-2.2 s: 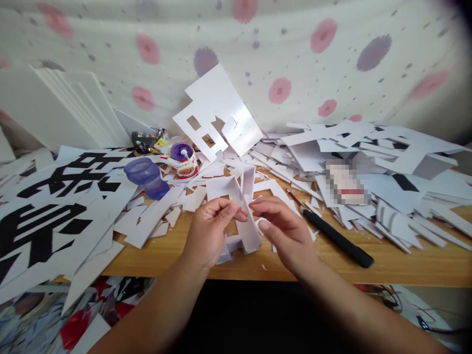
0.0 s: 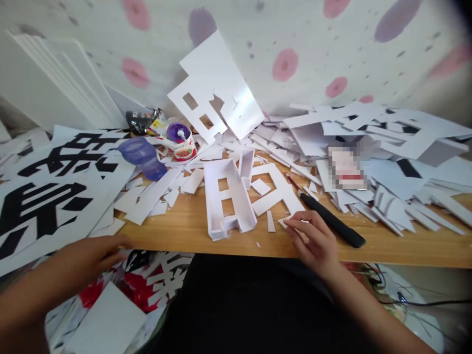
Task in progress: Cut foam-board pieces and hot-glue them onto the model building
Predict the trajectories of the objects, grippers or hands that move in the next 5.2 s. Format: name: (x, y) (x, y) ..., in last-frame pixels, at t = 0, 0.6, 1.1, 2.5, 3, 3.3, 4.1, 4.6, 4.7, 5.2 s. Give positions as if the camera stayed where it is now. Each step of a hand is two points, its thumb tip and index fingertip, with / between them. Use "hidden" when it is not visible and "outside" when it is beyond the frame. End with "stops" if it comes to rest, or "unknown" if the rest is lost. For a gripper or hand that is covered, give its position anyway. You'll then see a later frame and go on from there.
right hand: (291, 230)/(284, 223) (255, 232)/(249, 220) (248, 229)/(250, 231) (243, 215)/(250, 224) (243, 215)/(250, 225) (250, 211)/(249, 210) (290, 207)/(286, 199) (289, 212)/(287, 201) (288, 213)/(287, 203) (285, 210)/(282, 203)

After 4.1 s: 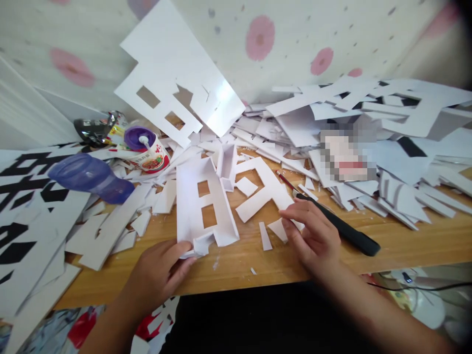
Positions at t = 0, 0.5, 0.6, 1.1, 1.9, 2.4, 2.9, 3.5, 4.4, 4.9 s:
left hand: (193, 256)/(191, 251) (164, 256)/(168, 243) (155, 256)/(163, 249) (150, 238)/(157, 232) (159, 236)/(164, 235) (162, 237)/(167, 237) (160, 237)/(171, 235) (152, 239)/(156, 249) (146, 225)/(145, 218) (151, 215)/(149, 204)
right hand: (285, 222)/(279, 216) (285, 227)/(281, 217) (285, 228)/(281, 218) (280, 226)/(275, 219) (279, 233)/(273, 225) (277, 235)/(272, 226) (279, 234)/(273, 226) (279, 233)/(274, 225) (279, 231)/(274, 226) (277, 231)/(270, 225)

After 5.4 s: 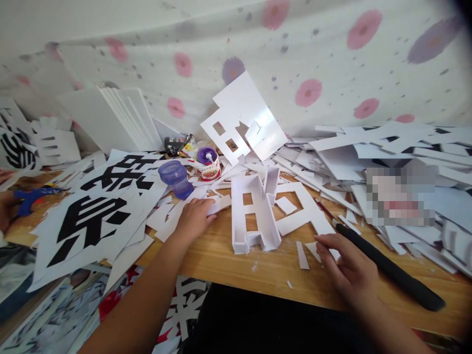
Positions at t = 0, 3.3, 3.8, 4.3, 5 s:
long white foam-board strip: hidden outside outside (397, 267) (285, 261)
small rectangular white foam-board scrap: (218, 205) hidden hidden (197, 202) (197, 202)
right hand: (320, 246)/(314, 242) outside outside (425, 304)/(415, 258) (318, 254)/(316, 245)

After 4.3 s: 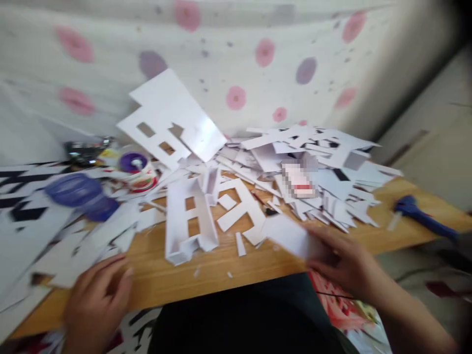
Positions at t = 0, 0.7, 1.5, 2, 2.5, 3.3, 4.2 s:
long white foam-board strip: (291, 237) (217, 262) (189, 268) (223, 228) (209, 229) (233, 289) (222, 246)
left hand: (129, 271)/(128, 267) (177, 285)/(181, 285) (138, 271)/(134, 258) (179, 232)/(182, 219) (183, 255)/(187, 245) (188, 258)/(193, 247) (197, 260)/(196, 245)
right hand: (305, 257)/(298, 227) (245, 245)/(244, 237) (234, 265)/(237, 266) (221, 238)/(221, 237) (210, 241)/(210, 239) (224, 279)/(214, 277) (219, 253)/(206, 247)

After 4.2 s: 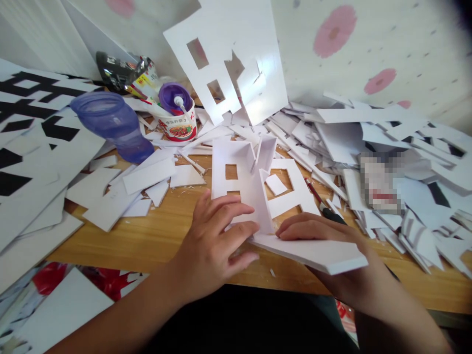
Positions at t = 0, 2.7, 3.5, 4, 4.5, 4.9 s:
black utility knife: (333, 217) (282, 208) (349, 199) outside outside (330, 171)
long white foam-board strip: (308, 252) (297, 256) (318, 295) outside (354, 250) (270, 143)
left hand: (252, 247)/(257, 231) (261, 236)/(264, 240) (286, 276)/(294, 301) (344, 342)/(368, 329) (316, 226)/(289, 240) (234, 135)/(234, 168)
right hand: (293, 255)/(284, 245) (293, 206)/(283, 217) (337, 234)/(303, 213) outside/(386, 306) (413, 221)/(399, 201) (299, 193)/(302, 139)

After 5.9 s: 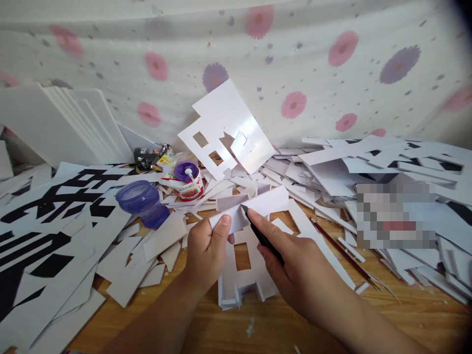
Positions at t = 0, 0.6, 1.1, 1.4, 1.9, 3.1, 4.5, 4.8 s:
black utility knife: (264, 237) (259, 249) (262, 266) (321, 234) (316, 235) (352, 204) (339, 304) (319, 308)
long white foam-board strip: (249, 210) (243, 210) (249, 206) (252, 204) (271, 235) (306, 197) stops
small squarish white foam-board piece: hidden hidden hidden hidden (234, 252) (227, 220) (290, 303) (279, 298)
left hand: (226, 216)/(230, 238) (216, 216)/(225, 238) unknown
right hand: (267, 249)/(248, 211) (265, 260)/(243, 222) (267, 271)/(241, 234) (300, 230)/(315, 180) (295, 215)/(288, 189) (335, 185)/(335, 189) (304, 304)/(303, 301) (298, 304)/(293, 304)

